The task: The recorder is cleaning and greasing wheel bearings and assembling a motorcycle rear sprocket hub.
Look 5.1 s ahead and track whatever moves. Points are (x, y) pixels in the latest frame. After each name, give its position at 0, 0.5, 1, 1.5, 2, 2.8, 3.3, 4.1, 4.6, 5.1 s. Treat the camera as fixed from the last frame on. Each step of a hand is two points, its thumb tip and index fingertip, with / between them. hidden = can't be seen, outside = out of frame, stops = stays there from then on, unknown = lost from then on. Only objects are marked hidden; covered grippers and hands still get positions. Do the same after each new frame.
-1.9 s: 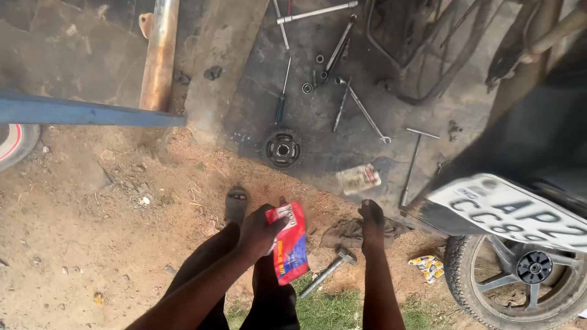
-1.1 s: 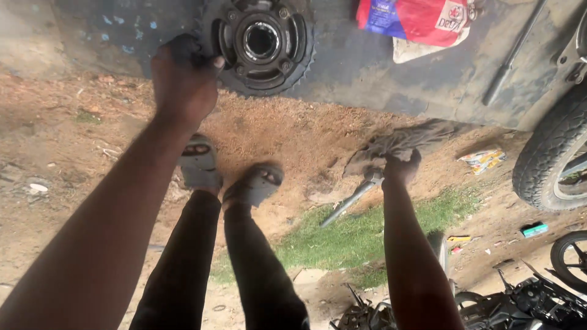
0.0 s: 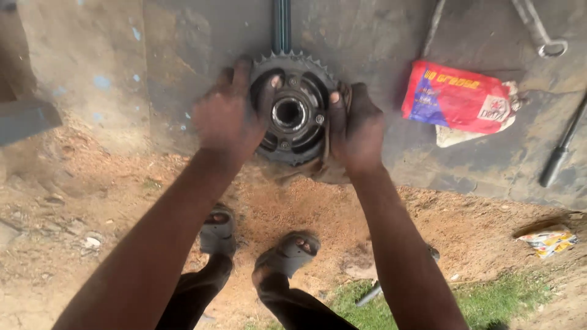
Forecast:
brown rag: (326, 165) (343, 117) (323, 217) (367, 219) outside outside stops
rear sprocket hub: (289, 112) (290, 71) (302, 106) (327, 116) stops
steel ball bearing: hidden hidden hidden (194, 16) (345, 178) (388, 319) (362, 323) outside hidden hidden
clear plastic bearing wrapper: hidden hidden hidden (200, 16) (347, 177) (389, 312) (361, 314) outside outside outside
left hand: (275, 78)/(245, 55) (286, 49)/(268, 17) (303, 47)/(278, 21) outside (330, 188)/(336, 162) (344, 306)/(351, 321) outside/(342, 286) (359, 313)/(358, 319) outside outside
right hand: (335, 90)/(344, 91) (365, 44)/(377, 35) (339, 153)/(346, 132) (417, 151)/(435, 125) (418, 220)/(418, 169) outside/(427, 278) (401, 309)/(399, 279) outside outside outside

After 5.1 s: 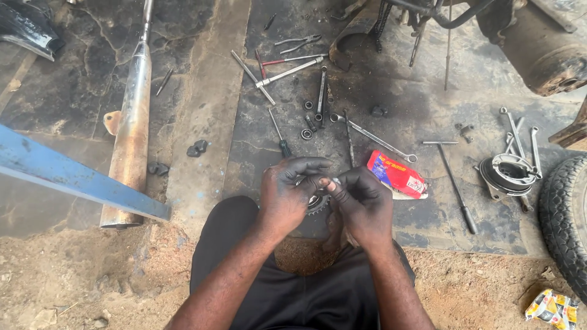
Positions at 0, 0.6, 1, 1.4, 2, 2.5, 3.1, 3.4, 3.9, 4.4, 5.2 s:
steel ball bearing: hidden hidden (289, 190) (316, 199) (319, 207) (326, 205) (332, 229) (333, 230) (334, 232) stops
clear plastic bearing wrapper: (334, 183) (308, 218) (301, 209) (316, 194) (319, 208) (283, 207) (281, 212) stops
left hand: (326, 178)/(325, 169) (318, 185)/(316, 188) (277, 168)/(285, 171) (315, 207)/(311, 192) (310, 201)/(309, 200) (283, 185)/(282, 172) (314, 228)/(325, 222) (315, 227)/(326, 222) stops
right hand: (331, 185)/(338, 184) (321, 216)/(320, 207) (316, 239)/(309, 226) (329, 199)/(329, 186) (333, 201)/(321, 201) (336, 213)/(326, 192) (323, 249)/(358, 207) (326, 249)/(362, 207) (328, 252)/(365, 209) (326, 253)/(366, 209) (316, 254)/(355, 209)

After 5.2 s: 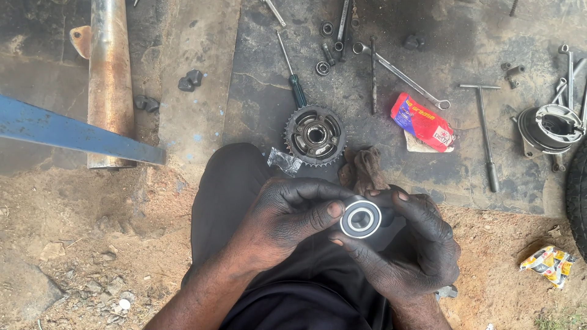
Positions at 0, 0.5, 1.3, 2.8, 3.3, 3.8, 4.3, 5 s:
red and blue grease pouch: (422, 122) (422, 122) (422, 122) (431, 122) (458, 111) (430, 114) stops
white grease pouch: (421, 145) (421, 145) (421, 145) (421, 145) (421, 145) (438, 125) (421, 161) (397, 202)
steel ball bearing: (360, 219) (449, 227) (352, 225) (385, 311) stops
left hand: (340, 209)/(352, 201) (206, 240)/(192, 213) (361, 231)/(362, 212) (344, 258)/(343, 242) (375, 212)/(373, 194) (353, 213)/(352, 198) (399, 160)/(406, 159) (388, 227)/(379, 234)
right hand: (336, 236)/(398, 191) (469, 224)/(445, 210) (389, 228)/(390, 213) (442, 151)/(457, 151) (463, 146)/(459, 145) (447, 133)/(462, 135) (410, 182)/(412, 170) (421, 176)/(452, 150)

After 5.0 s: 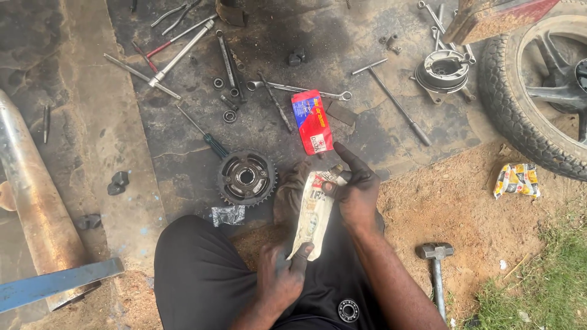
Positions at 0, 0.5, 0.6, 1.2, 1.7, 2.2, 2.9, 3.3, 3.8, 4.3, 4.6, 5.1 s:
white grease pouch: (315, 213) (305, 179) (298, 179) (318, 173) (316, 177) (305, 208) (314, 206) (316, 221) (303, 228) (313, 258) (313, 279) (320, 302)
left hand: (309, 241)/(310, 250) (273, 216)/(276, 206) (280, 218)/(282, 206) (297, 202)/(297, 188) (301, 204)/(306, 208) (300, 245)/(297, 250) (314, 222)/(306, 184) (319, 227)/(305, 204) (296, 220)/(293, 204) (307, 260)/(307, 240) (304, 282)/(299, 266) (308, 296)/(310, 279)
right hand: (320, 182)/(336, 147) (330, 181)/(322, 167) (331, 196)/(304, 188) (304, 200)/(302, 182) (310, 187)/(315, 168) (326, 180)/(333, 149) (312, 212)/(317, 209) (318, 213)/(322, 211) (300, 234)/(302, 234) (305, 261)/(314, 255) (307, 283)/(317, 280) (310, 308)/(319, 267)

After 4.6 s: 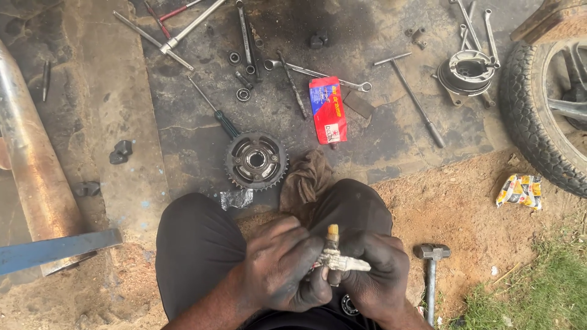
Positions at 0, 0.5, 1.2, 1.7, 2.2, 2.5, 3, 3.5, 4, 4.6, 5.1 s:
white grease pouch: (340, 261) (349, 287) (348, 277) (363, 203) (399, 137) stops
steel ball bearing: (349, 305) (349, 305) (349, 305) (349, 305) (362, 304) (359, 274) (347, 222) (347, 222) (342, 220) stops
left hand: (329, 263)/(323, 247) (331, 278)/(334, 260) (330, 271)/(330, 251) (337, 196)/(318, 168) (350, 305)/(355, 285) (358, 281)/(358, 271) (339, 213)/(349, 215) (340, 218)/(347, 216) (343, 220)/(348, 206) (333, 211)/(344, 214) (335, 210)/(341, 210)
right hand: (327, 264)/(338, 262) (330, 289)/(340, 250) (334, 277)/(339, 244) (374, 182)/(411, 156) (420, 189)/(444, 165) (397, 235)/(417, 200) (362, 243)/(359, 216) (373, 242)/(354, 214) (358, 275)/(365, 213) (379, 229)/(357, 222) (371, 255)/(350, 219)

